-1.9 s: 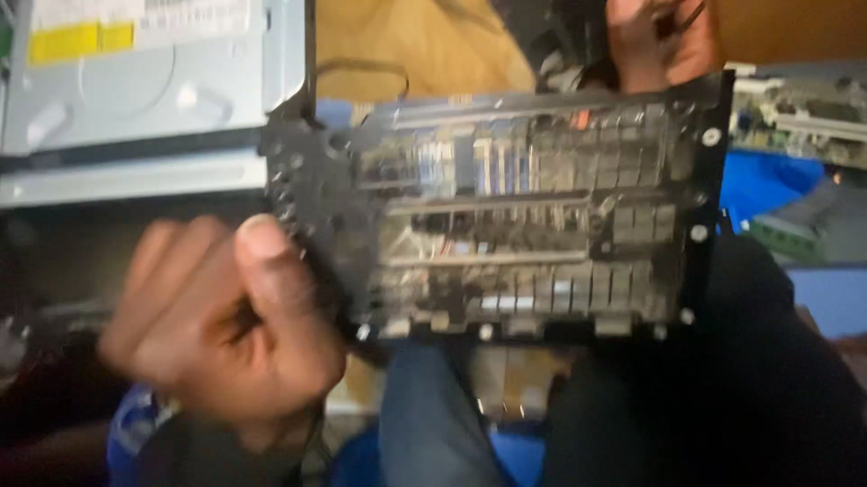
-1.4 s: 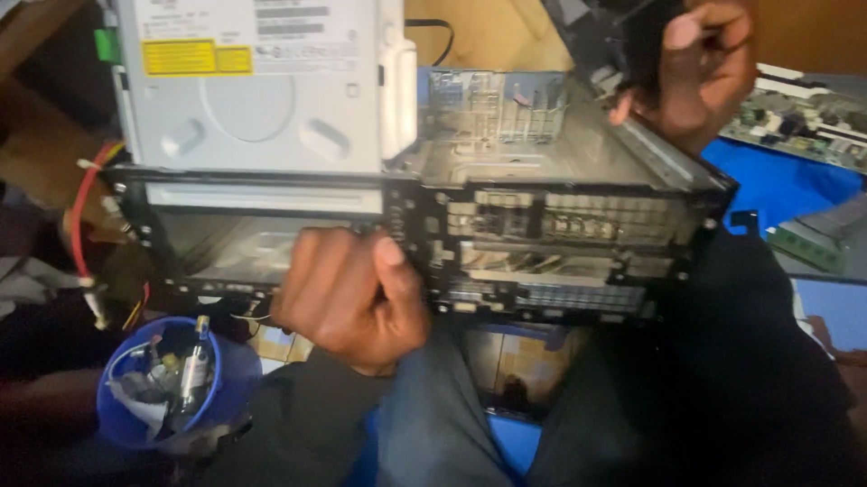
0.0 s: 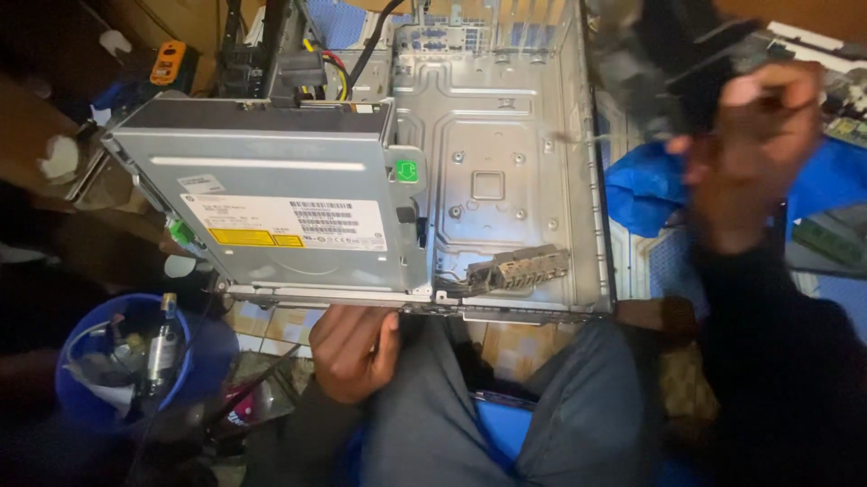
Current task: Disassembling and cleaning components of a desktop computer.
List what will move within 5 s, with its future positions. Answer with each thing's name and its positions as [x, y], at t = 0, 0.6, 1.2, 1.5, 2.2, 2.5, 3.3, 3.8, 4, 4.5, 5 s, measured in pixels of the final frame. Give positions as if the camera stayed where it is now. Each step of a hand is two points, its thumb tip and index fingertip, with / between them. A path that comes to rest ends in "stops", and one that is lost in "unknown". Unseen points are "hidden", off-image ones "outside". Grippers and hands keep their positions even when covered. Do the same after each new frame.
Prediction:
open metal computer case with optical drive: [406, 169] [408, 184] [402, 155] [412, 146] [411, 176] [412, 167] [413, 172] [396, 180] [399, 180] [404, 186] [384, 195]
black plastic fan shroud: [664, 68] [669, 145] [665, 132] stops
front USB port module with cables: [522, 268] [522, 268] [493, 248] [491, 220] [506, 214] [506, 234] [482, 254] [470, 260] [472, 268] [505, 284] [532, 297]
thin metal hex key: [772, 95] hidden hidden hidden [506, 235] [498, 234] [481, 232] [477, 209] [482, 207] [494, 242] [499, 218]
left hand: [388, 310]/[391, 300] [371, 309]/[376, 295] [385, 309]/[388, 288] [387, 317]/[393, 304] [385, 345]/[384, 322] [401, 340]/[395, 313] [379, 317]/[389, 289] [382, 325]/[393, 303] [390, 334]/[399, 307] [364, 322]/[370, 301] [347, 330]/[340, 291]
right hand: [737, 92]/[738, 101] [675, 202]/[698, 165] [505, 279]/[482, 239] [510, 244]/[485, 215] [529, 241]/[496, 215] [525, 261]/[510, 237] [483, 285]/[479, 244] [472, 265]/[478, 241] [469, 259]/[476, 243] [501, 280]/[496, 268] [482, 259]/[489, 236]

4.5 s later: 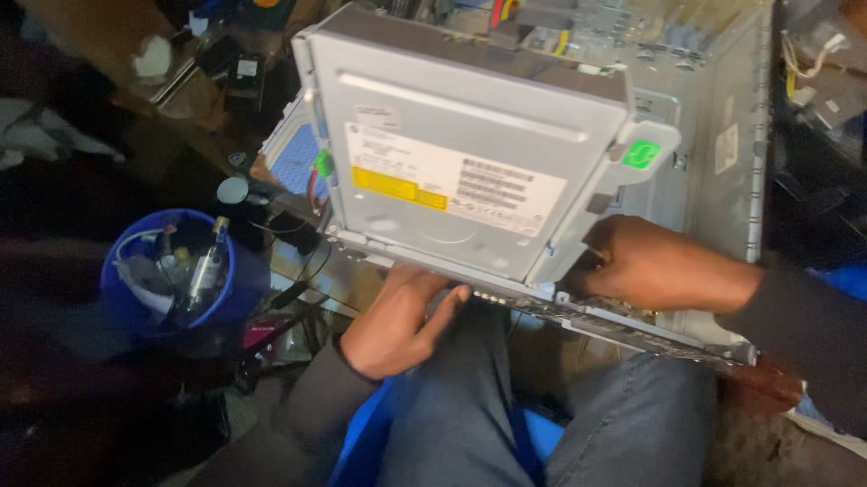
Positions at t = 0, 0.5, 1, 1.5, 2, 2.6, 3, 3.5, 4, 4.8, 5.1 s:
open metal computer case with optical drive: [542, 169] [534, 174] [556, 138] [525, 168] [534, 166] [560, 164] [555, 154] [551, 160] [534, 162] stops
front USB port module with cables: [614, 298] [628, 318] [628, 318] [628, 318] [628, 318] [628, 318] [610, 294] [612, 242] [642, 224] [628, 222] [598, 233]
thin metal hex key: [592, 250] [613, 228] hidden hidden hidden hidden hidden hidden hidden hidden hidden
left hand: [459, 299]/[464, 278] [455, 305]/[448, 261] [432, 238]/[447, 221] [388, 258]/[390, 230] [405, 250]/[414, 232] [437, 235]/[454, 206] [435, 233]/[455, 197] [465, 285]/[466, 236] [437, 297]/[420, 257] [480, 317]/[456, 274] [498, 315]/[485, 268]
right hand: [591, 291]/[584, 277] [584, 265]/[591, 243] [570, 213]/[539, 194] [539, 196]/[517, 144] [538, 187]/[530, 178] [573, 191]/[549, 177] [621, 315]/[593, 287] [647, 272]/[624, 252] [602, 296]/[596, 287] [593, 306]/[597, 300] [596, 300]/[602, 297]

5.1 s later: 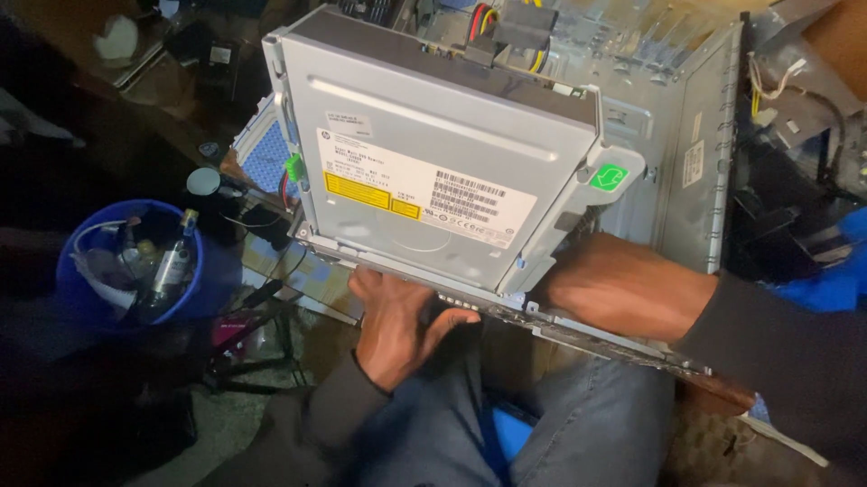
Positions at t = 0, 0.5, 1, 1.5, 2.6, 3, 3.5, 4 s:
open metal computer case with optical drive: [515, 176] [513, 176] [532, 157] [537, 164] [560, 154] [540, 165] stops
front USB port module with cables: [576, 241] [580, 231] [634, 209] [658, 207] [688, 195] [662, 222] [648, 205] [646, 211]
left hand: [474, 321]/[463, 274] [466, 316]/[446, 280] [487, 317]/[502, 261] [533, 306]/[553, 260] [505, 301]/[514, 250] [476, 298]/[484, 252] [467, 289]/[483, 252] [456, 284]/[478, 247]
right hand: [570, 308]/[576, 305] [587, 288]/[582, 282] [577, 302]/[576, 290] [573, 305]/[555, 245] [588, 285]/[573, 262] [601, 295]/[594, 282] [611, 288]/[606, 280] [615, 298]/[607, 289]

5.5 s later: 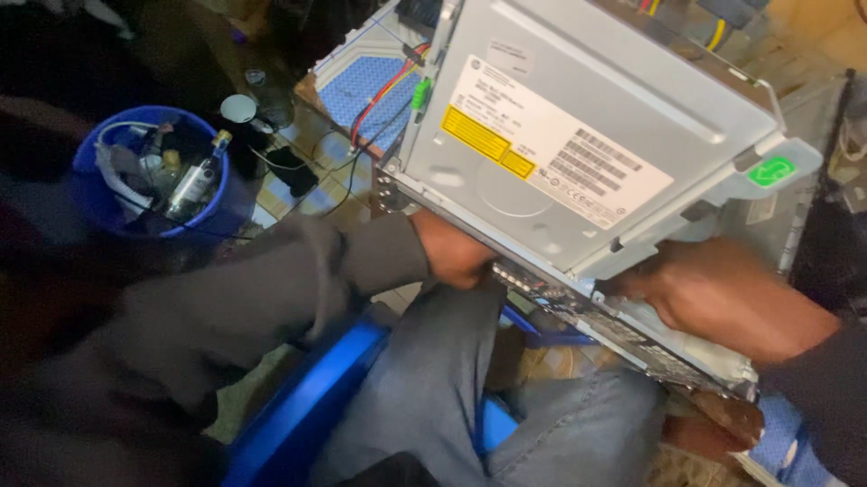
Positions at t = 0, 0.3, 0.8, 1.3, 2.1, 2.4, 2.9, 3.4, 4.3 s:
open metal computer case with optical drive: [596, 183] [592, 182] [601, 166] [605, 171] [603, 178] [584, 151] [584, 122] [569, 136] [738, 162]
front USB port module with cables: hidden [691, 229] [670, 217] [664, 222] [649, 244] [676, 192] [699, 166] [753, 127] outside
left hand: [492, 267]/[555, 227] [489, 277]/[549, 240] [468, 271]/[524, 230] [487, 280]/[531, 241] [487, 277]/[536, 237] [473, 264]/[514, 233] [482, 260]/[510, 233] [470, 271]/[490, 243] [808, 329]/outside
right hand: [664, 299]/[621, 286] [632, 318]/[610, 286] [610, 298]/[607, 292] [603, 317]/[603, 307] [655, 314]/[614, 297] [651, 300]/[632, 280] [630, 282]/[629, 282] [755, 240]/[735, 216] outside

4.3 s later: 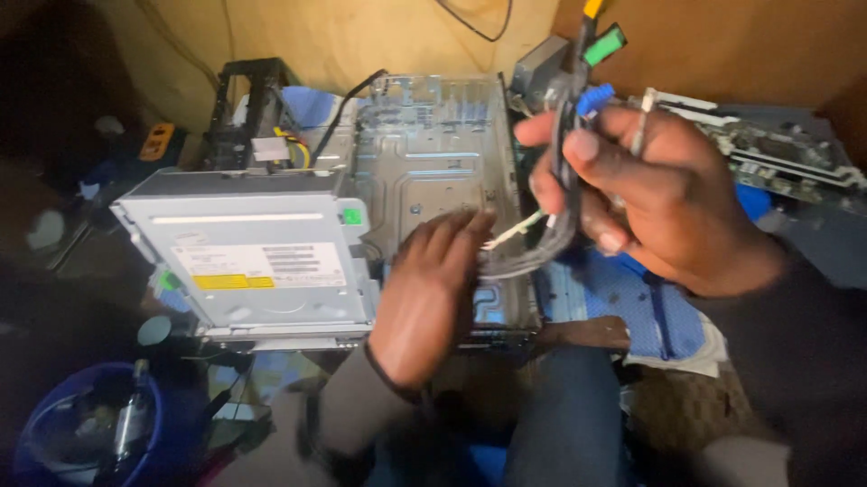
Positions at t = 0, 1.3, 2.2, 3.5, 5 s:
front USB port module with cables: [522, 257] [487, 270] [529, 280] [555, 272] [511, 275]
blue cleaning cloth: [749, 203] [749, 203] [629, 215] [727, 220] [618, 255]
left hand: [478, 283]/[482, 210] [471, 269]/[463, 213] [508, 288]/[503, 219] [538, 258]/[544, 209] [502, 238]/[539, 248]
right hand: [576, 132]/[526, 139] [631, 233]/[668, 196] [638, 237]/[656, 218] [761, 209]/[741, 200] [610, 258]/[621, 231]

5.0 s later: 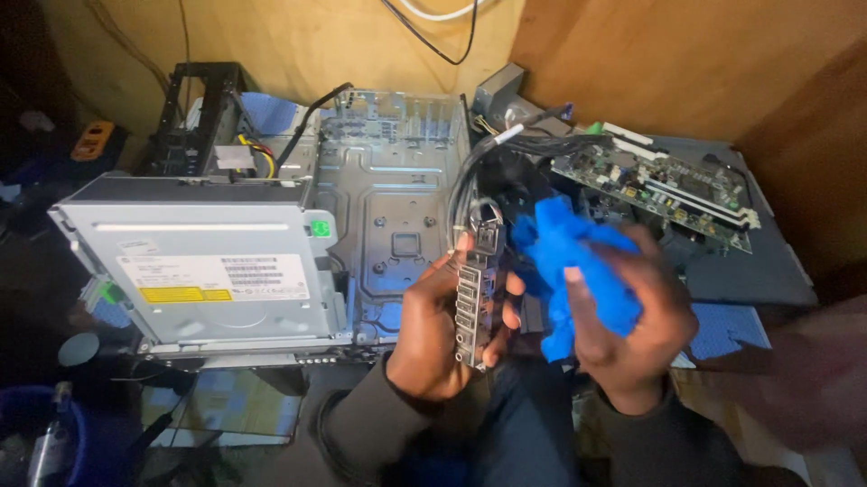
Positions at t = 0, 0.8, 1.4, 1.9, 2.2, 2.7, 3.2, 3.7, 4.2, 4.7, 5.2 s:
front USB port module with cables: [474, 291] [465, 297] [451, 341] [441, 324] [459, 359] [474, 364] [484, 352] [474, 367] [497, 376] [512, 379] [493, 304]
blue cleaning cloth: [576, 271] [509, 343] [549, 378] [477, 369] [580, 354] [524, 385] [544, 342] [607, 306] [574, 343] [611, 314] [510, 371]
left hand: [466, 253]/[502, 264] [447, 264]/[484, 266] [451, 292]/[470, 302] [452, 296]/[467, 290] [449, 294]/[483, 302] [465, 301]/[495, 288] [470, 308]/[473, 296] [459, 338]/[487, 305] [467, 348]/[495, 305] [478, 345]/[521, 289] [449, 305]/[487, 259]
right hand: [570, 275]/[580, 249] [525, 358]/[508, 330] [524, 414]/[523, 383] [469, 386]/[457, 346] [533, 333]/[538, 295] [496, 380]/[504, 359] [525, 350]/[527, 314] [591, 314]/[601, 282] [536, 333]/[536, 303] [586, 308]/[602, 272] [491, 435]/[470, 377]

